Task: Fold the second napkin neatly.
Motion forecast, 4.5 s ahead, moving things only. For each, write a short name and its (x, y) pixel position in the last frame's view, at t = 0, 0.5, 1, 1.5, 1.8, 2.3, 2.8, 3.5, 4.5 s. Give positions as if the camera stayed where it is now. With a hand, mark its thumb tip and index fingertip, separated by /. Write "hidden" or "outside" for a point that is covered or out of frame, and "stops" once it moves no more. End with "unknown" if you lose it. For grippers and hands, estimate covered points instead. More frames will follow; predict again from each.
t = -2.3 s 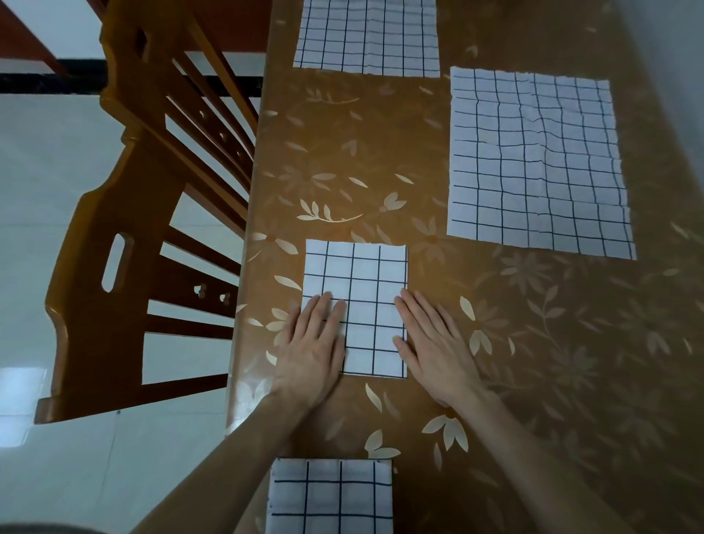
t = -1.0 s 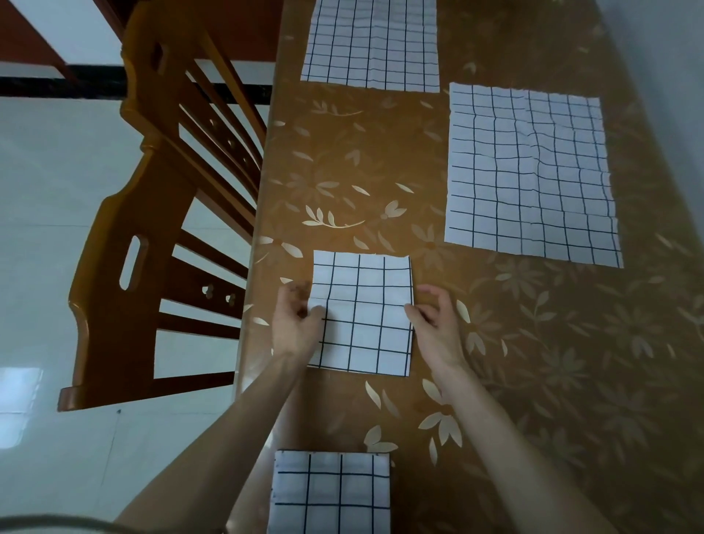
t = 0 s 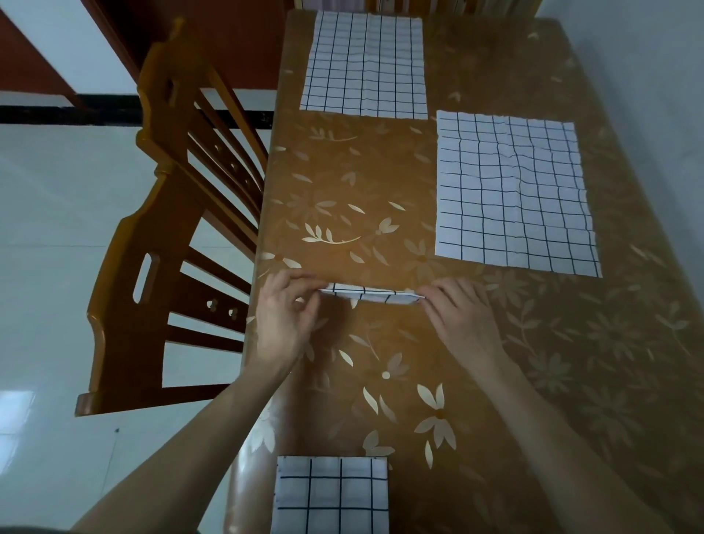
white grid-patterned napkin: (371, 294) (368, 335) (366, 337) (365, 338) (366, 338) (367, 337) (372, 338) (429, 384) (489, 503)
left hand: (314, 293)/(323, 286) (321, 373)/(329, 358) (355, 401)/(342, 356) (359, 401)/(349, 354) (361, 392)/(350, 355) (348, 347)/(341, 325) (333, 355)/(312, 341) (373, 380)/(373, 377) (433, 503)/(430, 491)
right hand: (430, 297)/(427, 291) (425, 371)/(420, 361) (343, 406)/(353, 358) (385, 405)/(395, 359) (395, 392)/(404, 355) (398, 345)/(406, 322) (404, 349)/(425, 341) (483, 383)/(482, 380) (543, 500)/(541, 495)

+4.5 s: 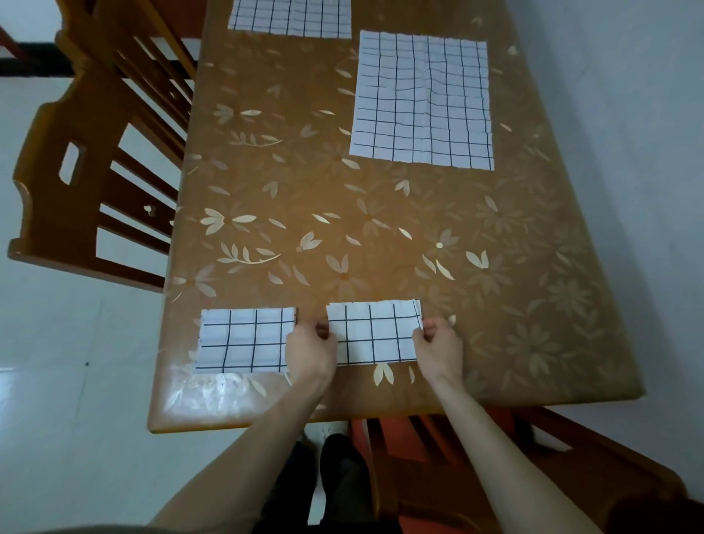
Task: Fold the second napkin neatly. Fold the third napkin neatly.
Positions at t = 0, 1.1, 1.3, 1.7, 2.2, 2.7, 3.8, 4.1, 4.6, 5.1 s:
white grid-patterned napkin: (424, 99) (424, 99) (424, 99) (424, 99) (424, 99) (424, 99) (424, 99) (424, 99) (417, 101) (383, 118)
left hand: (329, 333)/(328, 327) outside outside outside outside outside outside outside (350, 60)/(375, 62) (302, 87)/(326, 91)
right hand: (420, 330)/(420, 328) (13, 168)/(76, 119) outside outside outside outside outside outside/(341, 17) (346, 61)/(376, 81) (295, 85)/(329, 109)

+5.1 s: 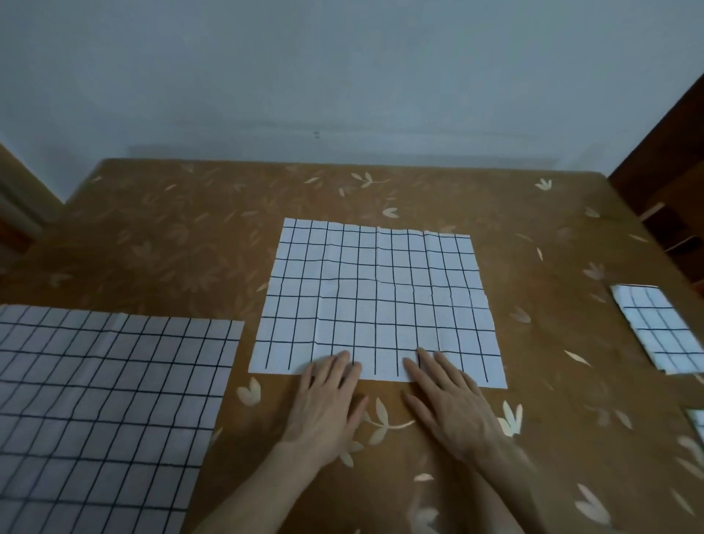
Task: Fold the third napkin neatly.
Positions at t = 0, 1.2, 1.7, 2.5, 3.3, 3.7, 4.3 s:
white grid-patterned napkin: (377, 297) (381, 397) (373, 400) (376, 344) (386, 389) stops
left hand: (367, 393)/(359, 359) (317, 410)/(321, 373) (315, 397)/(314, 375) (271, 311)/(278, 299) (256, 515)/(294, 461) (366, 496)/(366, 447) (387, 528)/(382, 465)
right hand: (413, 392)/(406, 354) (407, 433)/(407, 401) (421, 398)/(418, 386) (461, 302)/(462, 301) (471, 480)/(459, 459) (413, 503)/(408, 451) outside/(431, 468)

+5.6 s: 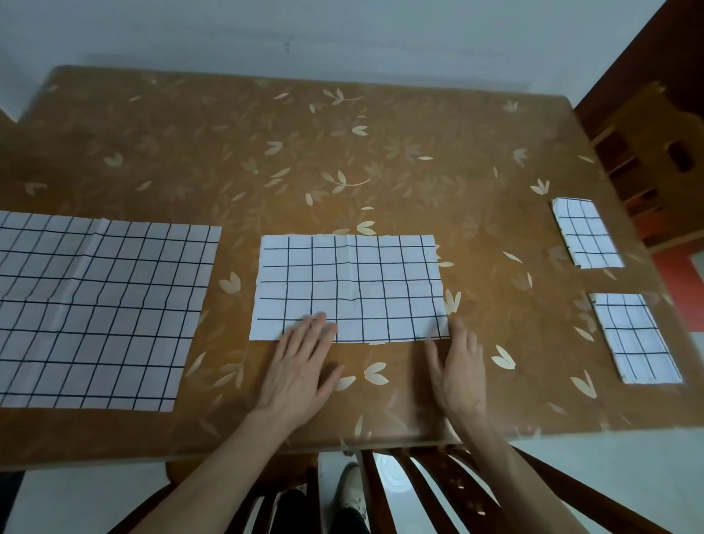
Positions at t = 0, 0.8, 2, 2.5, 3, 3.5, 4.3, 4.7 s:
white grid-patterned napkin: (349, 287) (347, 287) (297, 284) stops
left hand: (341, 362)/(332, 324) (364, 361)/(351, 324) (255, 344)/(249, 317) (342, 356)/(346, 329) (347, 359)/(342, 322) (348, 359)/(342, 317) (356, 368)/(342, 317) (300, 315)/(286, 296)
right hand: (429, 340)/(452, 320) (423, 310)/(423, 318) (263, 326)/(269, 308) (354, 312)/(344, 286) (350, 314)/(340, 288) (353, 294)/(341, 265) (346, 257)/(340, 235) (347, 271)/(351, 247)

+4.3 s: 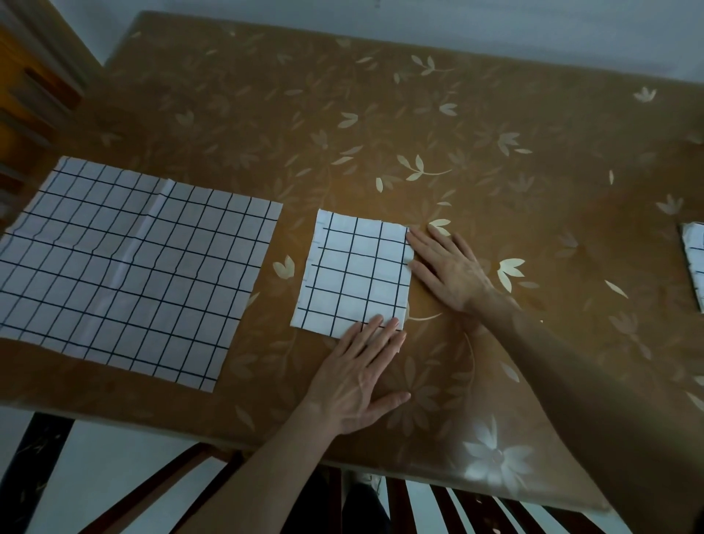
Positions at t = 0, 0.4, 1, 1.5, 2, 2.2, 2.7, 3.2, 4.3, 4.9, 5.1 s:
white grid-patterned napkin: (354, 274) (359, 280) (362, 281) (360, 281) (370, 286) (371, 297) (382, 277) (381, 310) stops
left hand: (409, 391)/(400, 328) (356, 320)/(342, 294) (321, 278)/(299, 270) (319, 275)/(313, 267) (321, 273)/(300, 245) (317, 279)/(318, 256) (326, 260)/(331, 254) (328, 346)/(335, 333) (367, 382)/(356, 329) (362, 349)/(361, 326) (346, 319)/(313, 304)
right hand: (414, 261)/(410, 233) (414, 278)/(423, 250) (407, 286)/(415, 286) (401, 282)/(408, 282) (423, 278)/(429, 258) (431, 283)/(423, 272) (441, 277)/(442, 270) (432, 350)/(431, 346) (386, 389)/(403, 336) (419, 347)/(422, 325) (422, 322)/(446, 300)

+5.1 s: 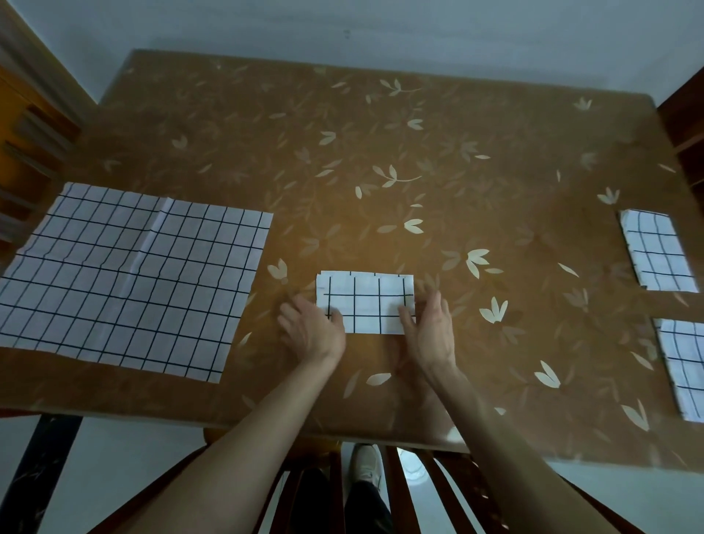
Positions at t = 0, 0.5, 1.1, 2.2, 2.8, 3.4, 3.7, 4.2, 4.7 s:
white grid-patterned napkin: (365, 303) (366, 302) (383, 306) outside outside outside outside outside outside
left hand: (335, 310)/(305, 299) (337, 312)/(298, 297) (348, 310)/(353, 300) outside outside outside outside outside outside
right hand: (402, 307)/(422, 287) (400, 304)/(414, 300) (426, 296)/(420, 305) outside outside outside outside outside outside

